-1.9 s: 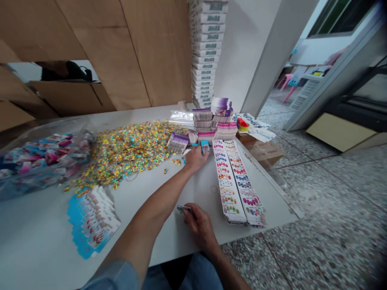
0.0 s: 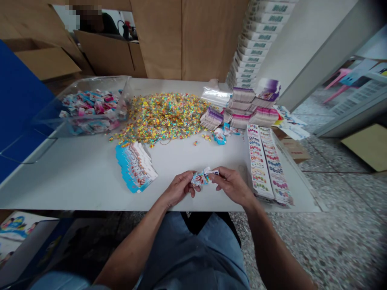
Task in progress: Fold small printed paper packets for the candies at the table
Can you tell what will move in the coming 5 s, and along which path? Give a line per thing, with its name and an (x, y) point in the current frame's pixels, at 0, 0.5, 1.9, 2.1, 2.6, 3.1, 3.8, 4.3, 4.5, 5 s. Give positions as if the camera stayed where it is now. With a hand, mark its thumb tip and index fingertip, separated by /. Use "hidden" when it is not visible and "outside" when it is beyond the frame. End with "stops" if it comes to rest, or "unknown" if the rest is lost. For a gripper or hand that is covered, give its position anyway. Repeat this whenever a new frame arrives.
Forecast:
small blue and white printed packet: (200, 179) (206, 181) (195, 181) (194, 181) (195, 183) (195, 183) (193, 184) (91, 90) hidden hidden
left hand: (194, 175)/(200, 177) (206, 188)/(206, 181) (195, 182)/(193, 180) (195, 183)/(194, 179) (193, 184)/(194, 180) (192, 185)/(196, 183) (187, 192)/(194, 188) (142, 126)/(116, 100) (179, 151)/(172, 135) (197, 166)/(195, 165)
right hand: (209, 176)/(207, 178) (210, 174)/(209, 174) (200, 182)/(196, 179) (199, 181)/(195, 179) (199, 185)/(194, 182) (200, 185)/(194, 183) (201, 191)/(194, 189) (205, 187)/(199, 184) (213, 190)/(206, 186) (274, 157)/(271, 147)

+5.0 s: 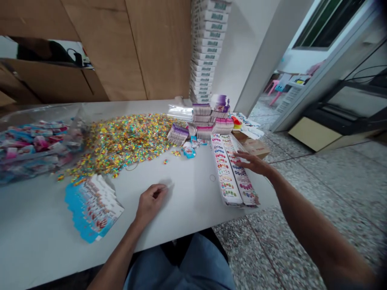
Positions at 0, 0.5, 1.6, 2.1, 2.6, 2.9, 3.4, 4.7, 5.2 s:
colorful nail sticker strip: (239, 169) (239, 155) (183, 205) (182, 203) (178, 205) (178, 205) (177, 206) (196, 184) (189, 192)
small yellow wrapped candy: (165, 162) (165, 162) (165, 162) (165, 162) (165, 162) (165, 162) (165, 162) hidden (183, 196)
left hand: (167, 190)/(167, 188) (182, 188)/(174, 170) (180, 213)/(185, 216) (177, 209)/(178, 211) (175, 207)/(175, 206) (176, 212)/(177, 204) (174, 207)/(172, 201) (191, 186)/(194, 186) (202, 145)/(198, 141)
right hand: (237, 163)/(234, 155) (256, 148)/(256, 147) (183, 208)/(178, 199) (185, 195)/(185, 195) (180, 210)/(174, 208) (182, 208)/(177, 208) (180, 203)/(179, 199) (195, 185)/(193, 183) (191, 191)/(187, 191)

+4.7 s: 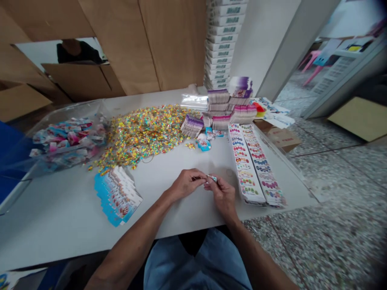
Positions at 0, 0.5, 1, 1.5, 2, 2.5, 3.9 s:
colorful nail sticker strip: (211, 179) (204, 186) (221, 183) (196, 187) (186, 193) hidden hidden
small blue and white printed packet: (209, 133) (209, 130) (195, 164) (182, 198) (179, 205) stops
small yellow wrapped candy: hidden (204, 187) (222, 185) (184, 198) hidden hidden hidden
left hand: (206, 181)/(208, 181) (218, 136)/(212, 132) (192, 167)/(195, 165) (173, 200)/(182, 202) (170, 209)/(182, 201) (183, 209)/(185, 202) (177, 206)/(177, 202)
right hand: (209, 180)/(207, 178) (205, 186)/(201, 186) (223, 182)/(219, 180) (195, 192)/(193, 186) (182, 200)/(183, 191) (183, 203)/(183, 202) (180, 203)/(177, 202)

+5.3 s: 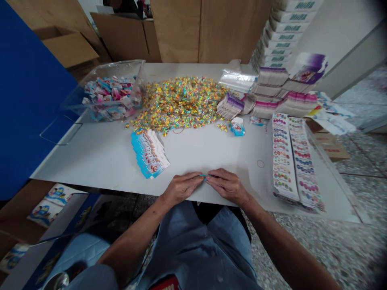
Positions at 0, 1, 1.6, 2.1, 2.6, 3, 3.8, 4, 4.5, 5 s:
colorful nail sticker strip: (304, 162) (304, 162) (302, 160) (273, 148) (233, 168) (225, 172) (218, 177) (222, 177) (219, 177) (228, 180)
left hand: (198, 184)/(205, 180) (207, 157)/(205, 147) (209, 161)/(208, 160) (236, 161)/(227, 132) (230, 176)/(227, 183) (225, 174)/(225, 174) (221, 175)/(214, 163) (222, 177)/(222, 175) (221, 177)/(217, 172) (260, 125)/(261, 121)
right hand: (211, 183)/(205, 181) (287, 151)/(289, 138) (284, 143)/(281, 142) (311, 132)/(307, 134) (247, 174)/(243, 153) (231, 175)/(226, 167) (228, 177)/(219, 175) (228, 174)/(222, 173) (219, 185)/(216, 172) (234, 182)/(230, 185)

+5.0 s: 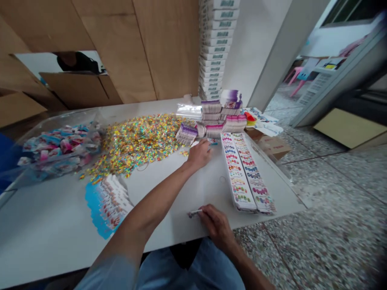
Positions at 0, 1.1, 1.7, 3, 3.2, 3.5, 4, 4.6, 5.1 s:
colorful nail sticker strip: (195, 213) (198, 210) (200, 208) (214, 185) (212, 176) (206, 185) (205, 187) hidden hidden
small blue and white printed packet: (212, 143) (196, 182) (196, 182) (197, 181) (199, 182) (197, 189) (199, 193) (190, 206) (187, 208)
left hand: (211, 150)/(211, 146) (182, 159)/(184, 159) (184, 164)/(185, 161) (202, 186)/(194, 181) (201, 190)/(198, 185) (199, 196)/(195, 187) (198, 201)/(197, 189) (195, 213)/(190, 208) (185, 207)/(187, 207)
right hand: (200, 213)/(198, 218) (204, 209)/(202, 216) (204, 206)/(204, 216) (216, 190)/(213, 185) (215, 181)/(212, 177) (208, 185)/(206, 185) (204, 188)/(203, 187) (192, 202)/(189, 203) (190, 212)/(184, 212)

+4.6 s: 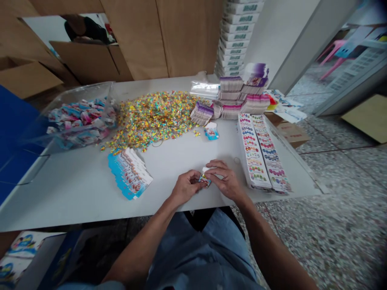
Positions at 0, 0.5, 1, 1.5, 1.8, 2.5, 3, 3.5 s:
left hand: (209, 185)/(204, 181) (201, 178)/(201, 180) (203, 183)/(200, 179) (200, 185)/(202, 181) (201, 184)/(203, 180) (199, 184)/(204, 181) (196, 189)/(203, 186) (198, 186)/(204, 183)
right hand: (207, 175)/(204, 176) (205, 183)/(199, 183) (210, 180)/(206, 179) (206, 187)/(202, 183) (205, 183)/(202, 182) (209, 186)/(203, 183) (209, 190)/(202, 187) (210, 186)/(204, 184)

